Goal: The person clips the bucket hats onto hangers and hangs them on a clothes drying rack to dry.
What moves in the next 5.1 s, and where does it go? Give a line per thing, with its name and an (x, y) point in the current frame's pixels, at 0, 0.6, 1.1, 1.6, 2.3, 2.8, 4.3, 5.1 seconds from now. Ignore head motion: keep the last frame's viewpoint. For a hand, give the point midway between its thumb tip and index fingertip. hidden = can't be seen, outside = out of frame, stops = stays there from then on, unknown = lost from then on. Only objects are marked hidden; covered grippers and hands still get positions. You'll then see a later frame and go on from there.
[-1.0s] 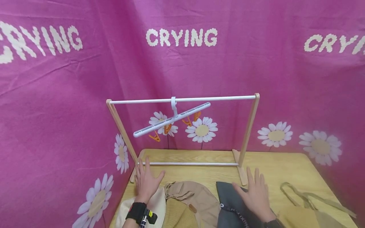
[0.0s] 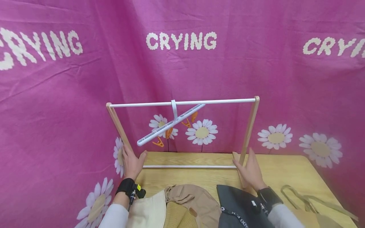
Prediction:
wooden drying rack with white rails: (184, 103) (183, 104) (183, 104) (186, 103) (196, 103) (202, 103) (219, 102) (224, 102)
left hand: (140, 145) (132, 138) (131, 140) (131, 141) (139, 140) (144, 140) (156, 139) (159, 140)
right hand: (242, 152) (243, 142) (244, 143) (246, 143) (255, 144) (260, 143) (274, 144) (279, 145)

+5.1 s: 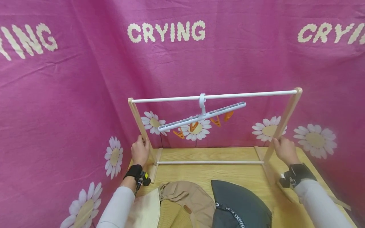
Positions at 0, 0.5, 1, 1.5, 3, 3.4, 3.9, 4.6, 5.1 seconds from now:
left hand: (151, 137) (151, 137) (151, 137) (153, 144) (147, 196) (146, 194) (150, 195) (151, 198) (147, 196)
right hand: (273, 139) (274, 140) (273, 139) (277, 135) (194, 137) (185, 132) (178, 127) (172, 132) (171, 131)

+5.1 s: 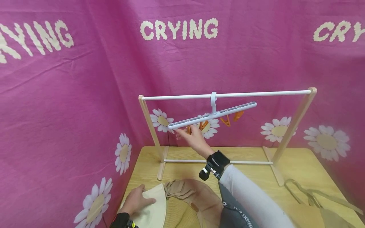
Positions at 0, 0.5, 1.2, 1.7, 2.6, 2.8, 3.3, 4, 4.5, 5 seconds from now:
pale blue hanger with orange clips: (214, 115) (214, 114) (211, 114) (209, 113) (209, 112) (210, 112) (208, 113) (207, 112) (206, 112) (204, 112)
cream bucket hat: (149, 211) (147, 210) (146, 204) (152, 198) (168, 178) (170, 176) (173, 168) (177, 161) (179, 158) (182, 157)
left hand: (155, 193) (153, 191) (150, 181) (157, 172) (173, 157) (175, 156) (181, 151) (184, 147) (187, 143) (187, 141)
right hand: (180, 129) (182, 132) (184, 135) (187, 137) (190, 137) (190, 136) (189, 138) (187, 137) (186, 137) (183, 138)

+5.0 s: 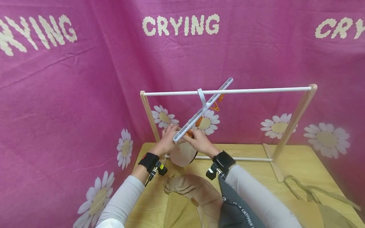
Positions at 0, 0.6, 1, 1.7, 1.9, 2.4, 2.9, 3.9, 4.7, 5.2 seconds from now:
cream bucket hat: (183, 152) (185, 150) (178, 141) stops
tan hat with knitted crown: (193, 202) (193, 202) (193, 202) (193, 202) (193, 202) (193, 202) (192, 200) (192, 200) (192, 198) (193, 194)
left hand: (188, 138) (184, 133) (176, 146) (167, 178) (167, 183) (168, 188) (172, 190) (179, 183) (178, 176) (181, 174)
right hand: (185, 135) (193, 132) (203, 123) (198, 119) (196, 120) (201, 119) (198, 120) (193, 121) stops

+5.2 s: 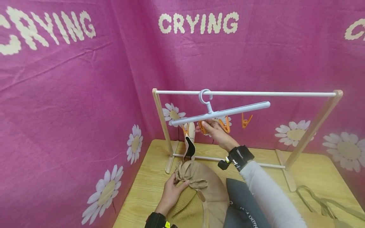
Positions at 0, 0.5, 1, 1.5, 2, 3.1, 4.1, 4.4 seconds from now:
tan hat with knitted crown: (200, 196) (200, 191) (200, 184) (198, 176) (198, 172) (203, 168) (204, 164) (206, 162)
left hand: (189, 174) (190, 168) (192, 159) (194, 150) (195, 148) (201, 143) (205, 144) (207, 141)
right hand: (202, 122) (201, 122) (201, 123) (199, 123) (199, 123) (201, 123) (206, 126) (211, 127)

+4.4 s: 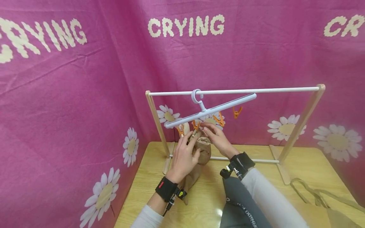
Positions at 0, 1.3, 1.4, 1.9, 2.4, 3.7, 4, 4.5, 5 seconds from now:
tan hat with knitted crown: (200, 160) (192, 158) stops
left hand: (201, 140) (213, 121) (214, 121) (218, 115) (225, 115) stops
right hand: (204, 126) (250, 157) (252, 161) (251, 176) (246, 184) (247, 179) (248, 178) (250, 178) (255, 177)

